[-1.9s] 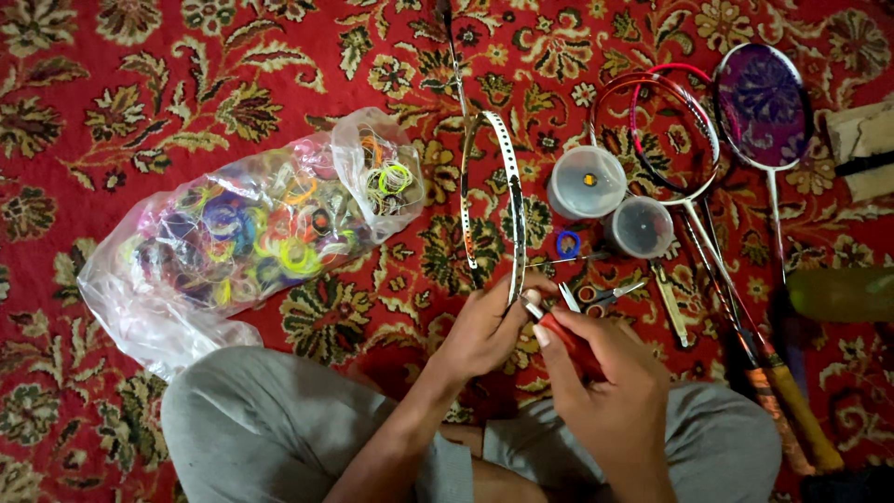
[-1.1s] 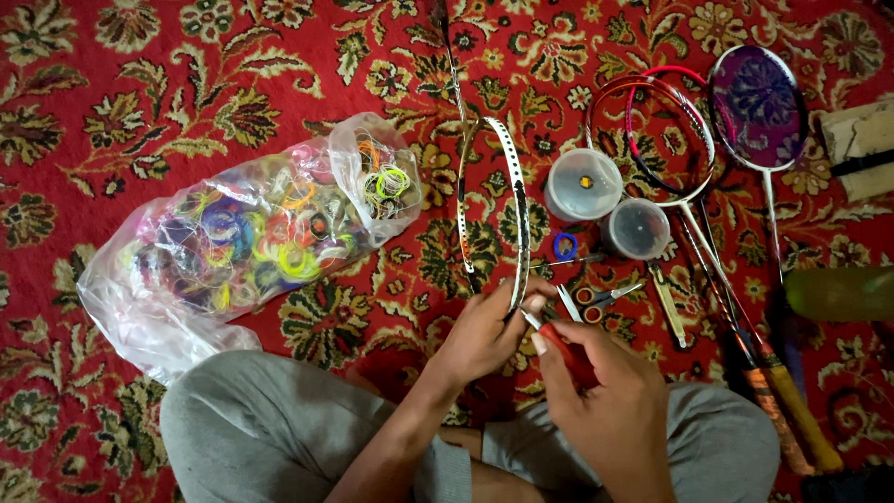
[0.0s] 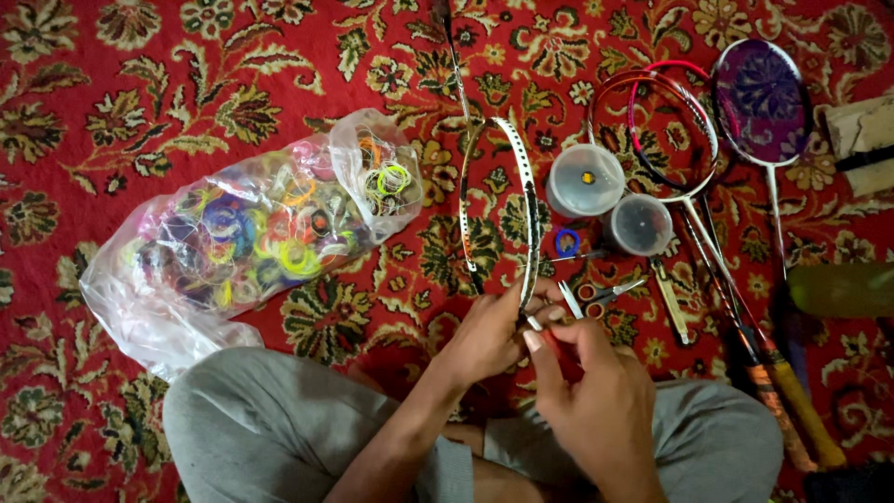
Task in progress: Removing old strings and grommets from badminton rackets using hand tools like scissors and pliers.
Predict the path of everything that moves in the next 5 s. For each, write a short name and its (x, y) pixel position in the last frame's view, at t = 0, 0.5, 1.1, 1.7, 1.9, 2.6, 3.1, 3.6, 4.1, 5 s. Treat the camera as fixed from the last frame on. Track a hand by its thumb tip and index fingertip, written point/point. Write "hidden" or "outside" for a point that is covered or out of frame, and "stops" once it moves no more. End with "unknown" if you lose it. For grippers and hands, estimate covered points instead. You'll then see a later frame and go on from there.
white and black unstrung badminton racket: (497, 193) (517, 181) (533, 173) (549, 180) (549, 188) (620, 304) (579, 260) (586, 266) (592, 261) (620, 275)
red-handled pliers: (553, 344) (580, 314) (601, 349) (594, 343) (599, 344) (728, 440) (720, 468) (714, 480) (725, 490) (728, 484)
left hand: (550, 318)/(556, 295) (542, 305)/(544, 275) (559, 303)/(558, 277) (573, 314)/(575, 287) (578, 323)/(584, 294) (664, 424)/(656, 371) (613, 413)/(601, 347) (621, 412)/(599, 351) (622, 413)/(601, 356) (636, 428)/(629, 376)
right hand: (531, 344)/(556, 341) (572, 318)/(574, 336) (590, 356)/(599, 326) (595, 350)/(587, 320) (591, 356)/(596, 320) (713, 462)/(722, 432) (707, 482)/(702, 449) (693, 488)/(689, 455) (710, 501)/(705, 465) outside/(726, 448)

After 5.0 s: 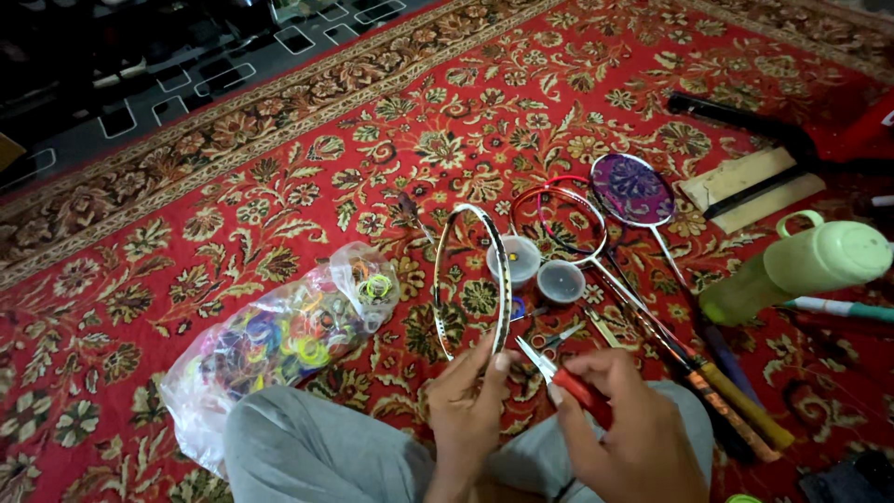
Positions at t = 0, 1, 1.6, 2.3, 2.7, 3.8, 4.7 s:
white and black unstrung badminton racket: (469, 271) (488, 271) (493, 269) (484, 267) (493, 268) (466, 261) (483, 263)
red-handled pliers: (566, 380) (546, 368) (561, 373) (558, 379) (556, 386) (557, 387) (537, 378)
left hand: (504, 357)/(497, 332) (521, 364)/(513, 332) (524, 363)/(516, 331) (511, 360)/(502, 336) (519, 366)/(513, 337) (498, 360)/(492, 338) (517, 361)/(511, 333)
right hand: (554, 395)/(564, 362) (543, 391)/(540, 364) (554, 384)/(551, 348) (546, 383)/(555, 365) (544, 389)/(548, 368) (545, 391)/(551, 360) (536, 386)/(532, 357)

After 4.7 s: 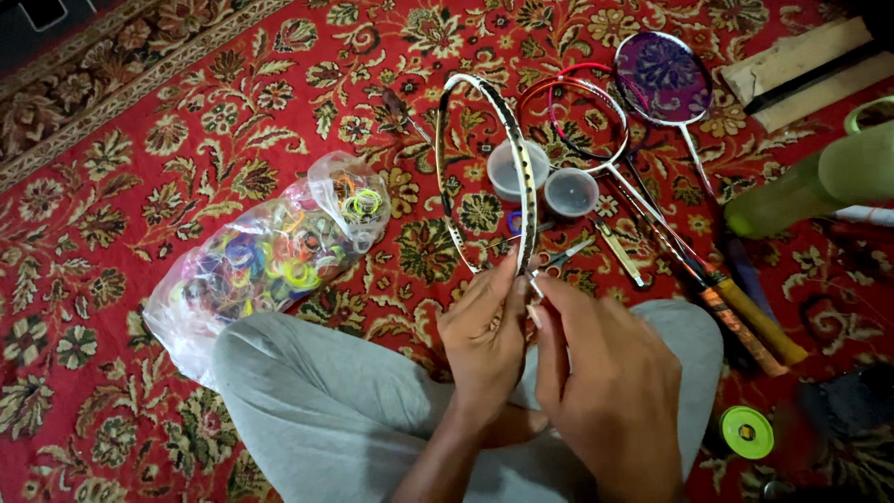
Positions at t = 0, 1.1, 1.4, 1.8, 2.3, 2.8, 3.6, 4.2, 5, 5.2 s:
white and black unstrung badminton racket: (482, 165) (480, 150) (485, 151) (498, 157) (499, 153) (475, 139) (484, 133) (495, 140) (491, 134) (490, 130)
red-handled pliers: (545, 303) (562, 298) (562, 293) (566, 304) (559, 290) (570, 297) (556, 277) (560, 280) (586, 296) (580, 291)
left hand: (522, 283)/(515, 251) (509, 264)/(502, 236) (515, 265)/(510, 235) (527, 267)/(528, 237) (527, 264)/(530, 236) (524, 253)/(513, 228) (529, 246)/(529, 222) (537, 249)/(541, 223) (532, 248)/(523, 228) (530, 246)/(520, 223)
right hand: (543, 312)/(541, 279) (547, 303)/(565, 276) (545, 300)/(560, 276) (550, 301)/(564, 282) (551, 289)/(560, 300) (552, 301)/(568, 272) (548, 288)/(556, 253) (556, 283)/(553, 252) (566, 302)/(589, 274) (561, 297)/(582, 267)

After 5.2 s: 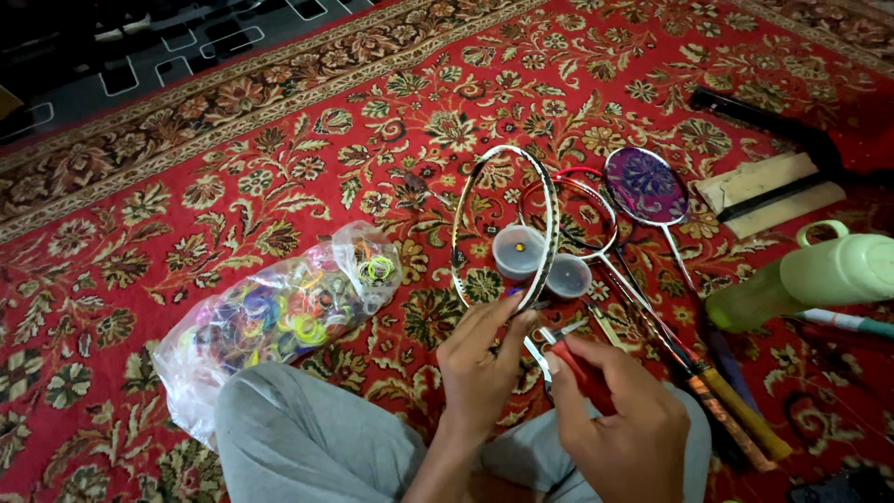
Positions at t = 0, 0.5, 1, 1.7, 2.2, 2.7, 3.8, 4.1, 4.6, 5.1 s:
white and black unstrung badminton racket: (501, 221) (505, 222) (511, 222) (508, 236) (475, 264) (469, 270) (439, 311) (441, 318) stops
red-handled pliers: (571, 361) (558, 351) (563, 352) (589, 356) (550, 346) (542, 347) (492, 391) (492, 405) (504, 413) (495, 416)
left hand: (529, 318)/(522, 297) (525, 317)/(526, 299) (529, 319)/(536, 297) (504, 320)/(513, 302) (499, 328)/(498, 292) (481, 334)/(484, 316) (468, 377)/(465, 370) (467, 384)/(464, 389) (454, 383)/(444, 360) (456, 385)/(453, 365)
right hand: (554, 365)/(573, 339) (547, 354)/(560, 330) (549, 352)/(566, 351) (550, 344)/(566, 326) (520, 340)/(527, 335) (514, 345)/(524, 339) (489, 398)/(483, 376) (495, 417)/(487, 388) (488, 414)/(498, 397) (480, 418)/(486, 400)

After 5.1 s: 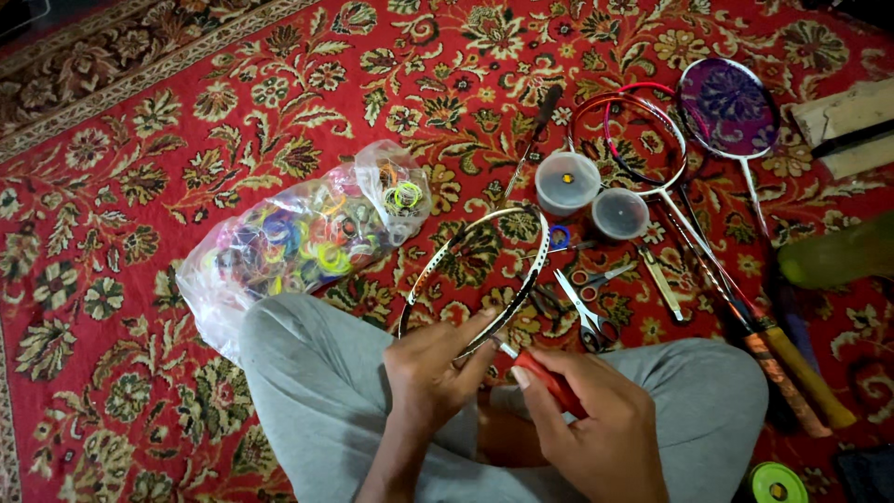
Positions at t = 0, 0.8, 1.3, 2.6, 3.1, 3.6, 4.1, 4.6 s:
white and black unstrung badminton racket: (479, 265) (493, 270) (492, 269) (475, 273) (463, 278) (465, 282) stops
red-handled pliers: (539, 373) (549, 387) (538, 377) hidden (544, 375) (533, 384) (536, 386) (518, 373)
left hand: (495, 334)/(493, 312) (501, 345)/(515, 326) (509, 346)/(511, 324) (499, 344)/(506, 324) (481, 337)/(476, 318) (485, 347)/(489, 330) (490, 348)/(500, 334) (493, 350)/(500, 333)
right hand: (522, 374)/(529, 355) (529, 383)/(541, 368) (528, 377)/(535, 381) (526, 381)/(521, 359) (525, 378)/(538, 353) (515, 384)/(522, 364) (509, 385)/(531, 383) (521, 377)/(529, 394)

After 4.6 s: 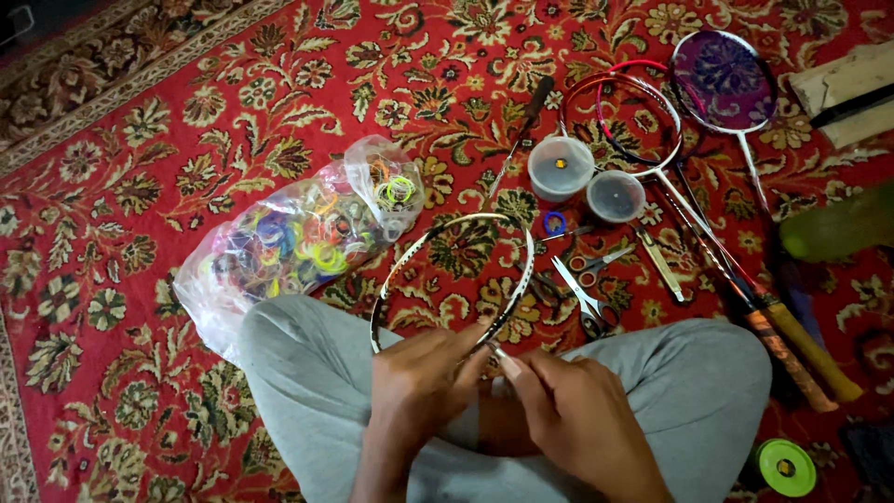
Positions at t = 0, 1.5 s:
right hand: (514, 367)/(523, 383) (504, 370)/(498, 341)

